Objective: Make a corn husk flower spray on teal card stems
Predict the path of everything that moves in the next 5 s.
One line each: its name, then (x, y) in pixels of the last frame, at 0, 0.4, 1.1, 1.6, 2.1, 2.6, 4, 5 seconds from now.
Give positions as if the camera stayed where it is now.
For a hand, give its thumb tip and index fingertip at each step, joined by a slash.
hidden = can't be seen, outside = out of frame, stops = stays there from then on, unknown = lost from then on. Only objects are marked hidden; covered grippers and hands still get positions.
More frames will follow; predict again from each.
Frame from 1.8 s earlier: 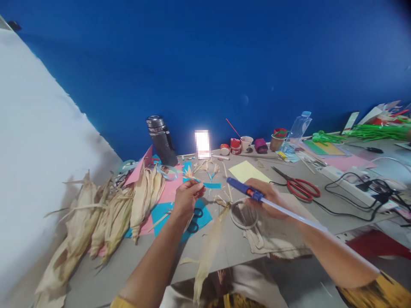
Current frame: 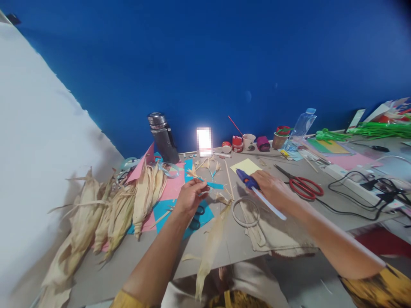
single corn husk flower on teal stem: (194, 174) (191, 172) (191, 174) (186, 174) (196, 175) (202, 175) (201, 174) (198, 171)
small teal card strip: (216, 186) (216, 184) (213, 188) (206, 184) (219, 194) (215, 199) (218, 195) (214, 192)
left hand: (208, 182)/(200, 184) (206, 182)/(200, 184) (205, 180)/(199, 186) (201, 180)/(196, 184) (211, 185)/(204, 188) (212, 184)/(210, 187) (213, 184)/(209, 188) (208, 181)/(204, 184)
right hand: (251, 188)/(252, 186) (254, 183)/(250, 178) (222, 191)/(225, 197) (225, 193)/(226, 197) (215, 187)/(217, 192) (216, 192)/(219, 195) (215, 189)/(218, 198) (212, 198)/(214, 195)

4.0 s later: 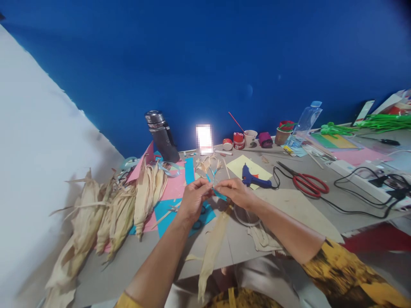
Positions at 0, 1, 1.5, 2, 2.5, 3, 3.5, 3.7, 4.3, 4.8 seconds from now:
single corn husk flower on teal stem: (202, 174) (198, 170) (198, 171) (201, 171) (196, 178) (189, 167) (203, 173) (197, 170) (207, 165) (209, 161)
small teal card strip: (220, 195) (215, 191) (217, 192) (216, 194) (236, 219) (271, 263) outside outside hidden hidden
left hand: (214, 184)/(210, 188) (208, 180)/(205, 184) (209, 181)/(206, 186) (212, 182)/(208, 187) (201, 177)/(196, 184) (200, 179)/(199, 180) (212, 183)/(207, 184) (209, 181)/(206, 182) (208, 178)/(202, 176) (210, 172)/(206, 172)
right hand: (216, 188)/(219, 197) (214, 197)/(216, 194) (213, 197)/(216, 197) (219, 191)/(221, 198) (214, 212)/(217, 217) unknown

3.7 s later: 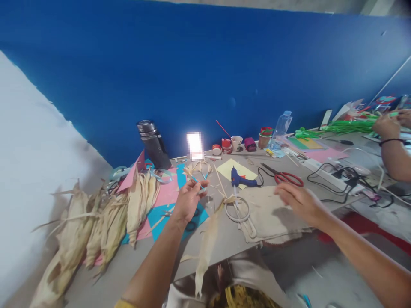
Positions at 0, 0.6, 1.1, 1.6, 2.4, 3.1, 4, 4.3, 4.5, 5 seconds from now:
single corn husk flower on teal stem: (190, 174) (199, 168) (200, 165) (222, 152) (220, 155) (216, 160) (206, 163) (205, 163) (211, 167) (214, 167)
two-flower corn husk sprig on forked teal stem: (204, 169) (204, 169) (204, 169) (204, 169) (194, 159) (192, 163) (200, 167) (194, 166) (197, 166) (196, 169)
left hand: (201, 183)/(198, 184) (200, 180)/(195, 179) (202, 175)/(198, 175) (200, 183)/(201, 188) (199, 174)/(195, 172) (199, 176)/(203, 176) (208, 183)/(209, 189) (202, 178)/(204, 187) (206, 180)/(207, 189) (203, 181)/(201, 185)
right hand: (280, 192)/(276, 196) (205, 177)/(208, 180) (207, 174)/(206, 172) (218, 160)/(219, 163) (216, 162)/(218, 166) (209, 169)/(212, 171) (207, 177)/(205, 177) (205, 178)/(205, 178) (205, 178)/(207, 180) (206, 175)/(209, 180)

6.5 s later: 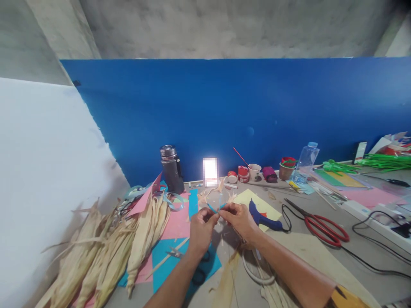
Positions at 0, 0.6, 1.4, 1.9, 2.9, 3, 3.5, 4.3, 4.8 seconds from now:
single corn husk flower on teal stem: (230, 201) (197, 203) (225, 193) (230, 204) (232, 207) (232, 207) (232, 206) (233, 208) (233, 204)
two-flower corn husk sprig on forked teal stem: (211, 200) (207, 192) (207, 201) (210, 199) (218, 200) (217, 200) (217, 199) (217, 203) (221, 196)
left hand: (220, 214)/(216, 222) (200, 205)/(199, 207) (220, 214)/(217, 216) (220, 215)/(216, 218) (223, 216)/(221, 219) (224, 215)/(221, 219) (222, 216)/(220, 219) (223, 221)/(223, 227) (218, 212)/(220, 219)

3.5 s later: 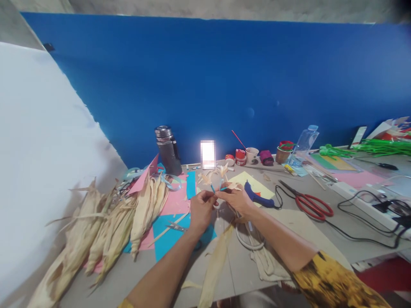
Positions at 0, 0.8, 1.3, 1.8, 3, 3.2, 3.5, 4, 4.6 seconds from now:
single corn husk flower on teal stem: (227, 186) (228, 187) (228, 184) (229, 184) (230, 183) (230, 184) (228, 179) (209, 170) (248, 138)
two-flower corn husk sprig on forked teal stem: (213, 180) (213, 183) (217, 177) (216, 178) (218, 175) (218, 176) (218, 173) (197, 166) (238, 145)
left hand: (217, 195)/(216, 198) (218, 199)/(218, 204) (214, 191)/(216, 198) (217, 197)/(220, 206) (220, 195)/(221, 201) (220, 196)/(220, 205) (220, 196)/(219, 197) (212, 188)/(209, 189) (222, 198)/(222, 199)
right hand: (216, 193)/(219, 193) (216, 198)/(216, 199) (218, 190)/(219, 196) (218, 195)/(219, 197) (220, 190)/(222, 197) (220, 189)/(224, 197) (220, 188)/(221, 191) (212, 197)/(215, 199) (229, 174)/(230, 174)

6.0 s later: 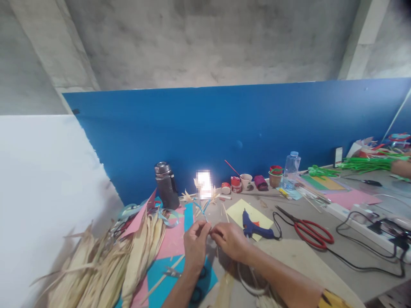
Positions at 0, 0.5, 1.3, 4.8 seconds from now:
single corn husk flower on teal stem: (214, 196) (211, 197) (219, 183) hidden
two-flower corn husk sprig on forked teal stem: (195, 198) (195, 197) (202, 187) hidden
right hand: (213, 235)/(213, 241) (213, 235)/(212, 242) (217, 222)/(217, 227) unknown

